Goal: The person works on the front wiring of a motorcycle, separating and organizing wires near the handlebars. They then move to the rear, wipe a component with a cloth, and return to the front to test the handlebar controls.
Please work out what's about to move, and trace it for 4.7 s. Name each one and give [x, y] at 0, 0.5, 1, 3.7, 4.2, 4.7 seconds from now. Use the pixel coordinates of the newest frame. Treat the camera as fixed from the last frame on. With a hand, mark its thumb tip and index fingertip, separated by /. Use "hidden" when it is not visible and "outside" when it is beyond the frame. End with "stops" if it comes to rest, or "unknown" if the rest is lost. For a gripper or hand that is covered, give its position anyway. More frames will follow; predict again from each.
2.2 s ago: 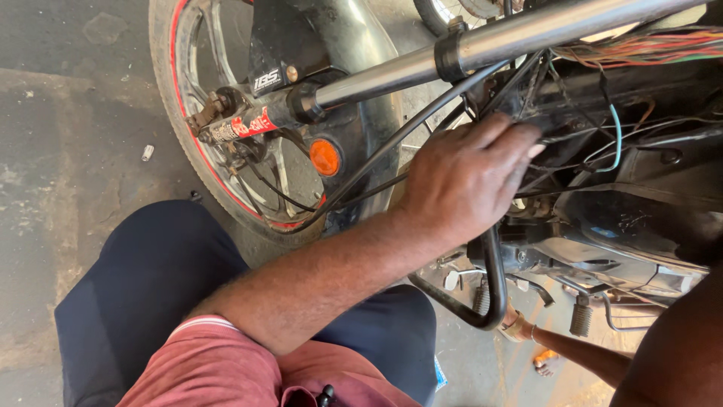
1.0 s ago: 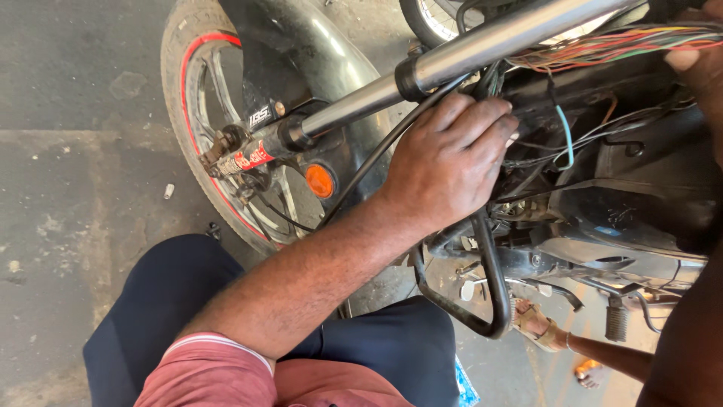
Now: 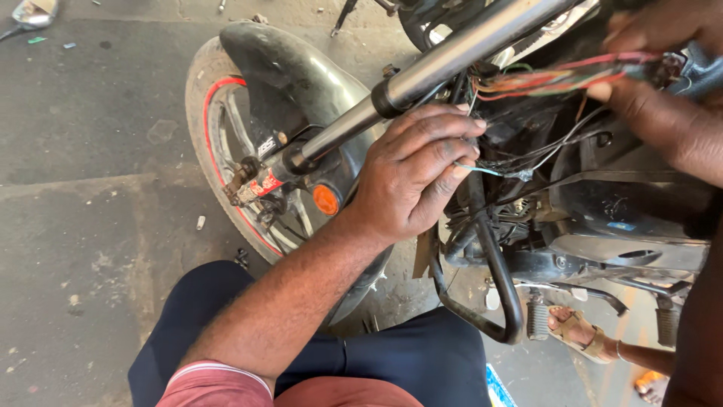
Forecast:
bundle of multicolored wires: [554, 79] [551, 88] [550, 82] hidden hidden [532, 162]
light blue wire with black leads: [488, 171] [483, 164] [477, 188] hidden hidden hidden
left hand: [471, 166]/[469, 157] [462, 162]/[466, 146] [455, 117]/[443, 116] [498, 199]/[486, 163] [494, 207]/[488, 188] [501, 220]/[492, 175]
right hand: [595, 74]/[609, 50] [589, 87]/[590, 62] [585, 92]/[573, 74] unknown

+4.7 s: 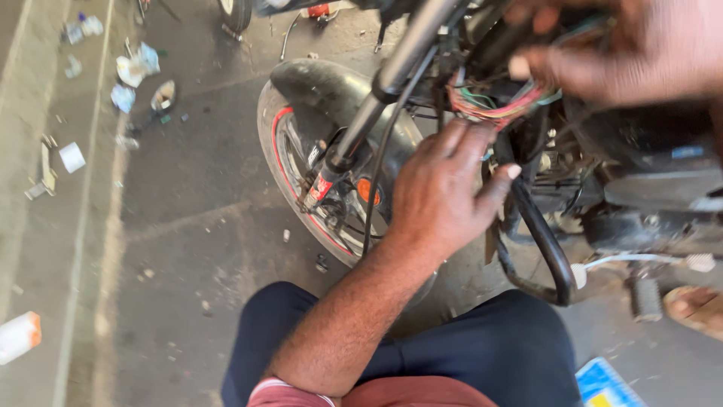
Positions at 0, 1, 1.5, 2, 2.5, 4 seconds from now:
bundle of multicolored wires: [514, 106] [533, 59] [530, 61] [522, 63] [503, 67] [523, 80]
left hand: [511, 172]/[491, 130] [512, 189]/[485, 108] [517, 179]/[484, 99] [513, 179]/[486, 98] [517, 174]/[495, 95] [488, 184]/[479, 114]
right hand: [517, 70]/[510, 31] [584, 16]/outside [576, 22]/outside [551, 31]/[530, 16] [527, 60]/[492, 29] outside

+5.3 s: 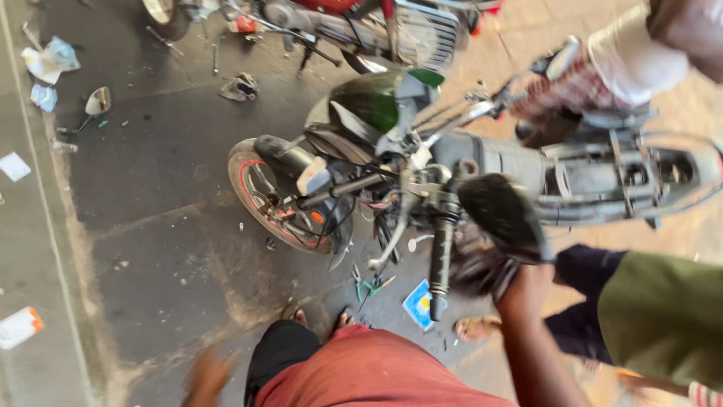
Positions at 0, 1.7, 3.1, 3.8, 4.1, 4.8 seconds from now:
purple checkered cloth: [483, 271] hidden [511, 103] [431, 7] [414, 8] [369, 24]
left hand: [259, 337]/[238, 313] [156, 12]/[151, 16] outside [451, 18]/[456, 37] [446, 18]/[453, 29] [473, 44]/[476, 53]

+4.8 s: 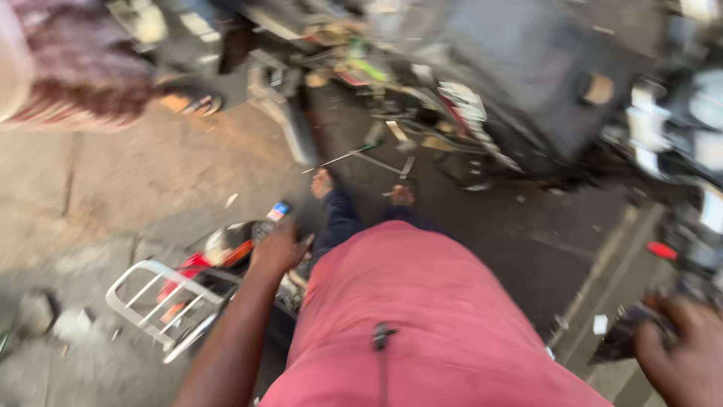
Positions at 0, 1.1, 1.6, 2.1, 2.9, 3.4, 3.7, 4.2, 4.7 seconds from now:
purple checkered cloth: [627, 333] [494, 50] [492, 57] [473, 82] hidden hidden hidden [384, 140] [349, 104]
small fuse box with hinged lid: hidden hidden [350, 52] [355, 70] [342, 76] [338, 77] [342, 81] stops
left hand: [312, 238]/[294, 223] [370, 59]/[361, 57] [368, 76]/[354, 65] [354, 84]/[346, 76] [353, 106]/[349, 91] [340, 110]/[345, 94] [347, 117]/[352, 100] [348, 113]/[352, 96] [342, 113]/[350, 105]
right hand: [643, 320]/[643, 305] [465, 80]/[485, 40] [468, 86]/[489, 51] [486, 89]/[492, 44] unknown

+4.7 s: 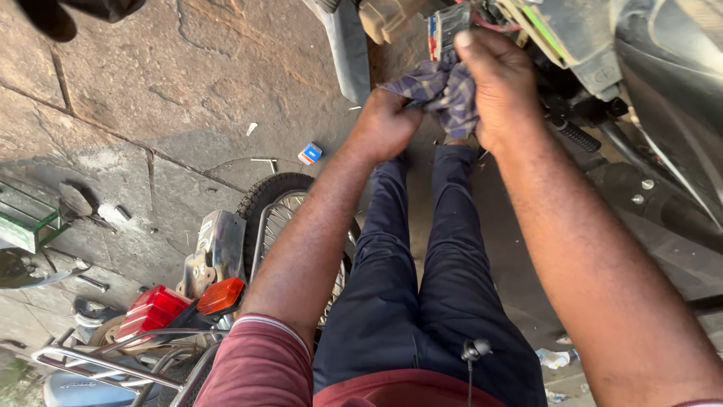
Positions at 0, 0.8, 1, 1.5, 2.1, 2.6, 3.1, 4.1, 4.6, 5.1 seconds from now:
purple checkered cloth: [441, 90] [450, 98] [455, 98] [472, 103] [464, 108] [463, 184] [460, 185] [475, 125] [464, 121] [466, 122]
small fuse box with hinged lid: [448, 31] [451, 30] [449, 33] [455, 39] [463, 43] [468, 66] [468, 66] [459, 86] [459, 78] [459, 71]
red blade fuse: [433, 43] hidden hidden hidden [417, 128] [440, 143] [499, 153] hidden hidden hidden
left hand: [422, 96]/[444, 75] [441, 46]/[439, 43] [444, 49]/[435, 51] [455, 65]/[446, 69] [410, 136]/[411, 132] [426, 149]/[432, 144] [430, 77]/[422, 71] [438, 99]/[438, 80] [452, 73]/[452, 75] [444, 63]/[445, 64]
right hand: [464, 27]/[454, 21] [455, 36]/[448, 28] [456, 39]/[449, 34] [469, 40]/[462, 35] [479, 55]/[481, 41] [469, 170]/[469, 132] [501, 157]/[501, 154] [474, 73]/[477, 70] [466, 73]/[467, 63] [476, 72]/[469, 73]

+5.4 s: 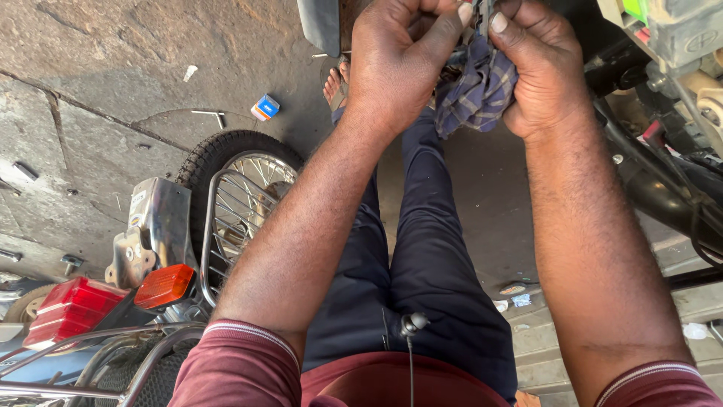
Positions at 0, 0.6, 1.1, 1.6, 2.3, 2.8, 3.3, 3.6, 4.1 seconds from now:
purple checkered cloth: [477, 90] [474, 89] [476, 87] [474, 94] [474, 93] [478, 96] [476, 96] [479, 92] [479, 106]
small fuse box with hinged lid: [481, 17] [482, 20] [484, 16] [491, 2] outside [497, 4] outside outside [515, 2]
red blade fuse: hidden hidden hidden outside [490, 4] [488, 10] [489, 4] [492, 3] [506, 9]
left hand: [461, 13]/[463, 16] [466, 12]/[468, 10] [471, 10]/[470, 2] [476, 14]/outside [487, 19]/outside [483, 25]/outside [487, 22]/outside [486, 17]/outside [454, 53]/outside
right hand: [496, 20]/[487, 20] [496, 16]/[487, 16] [492, 21]/[485, 18] [502, 21]/[497, 16] [505, 16]/[493, 5] [511, 22]/[499, 13] [508, 12]/[492, 1] [506, 7]/outside [518, 32]/[492, 29]

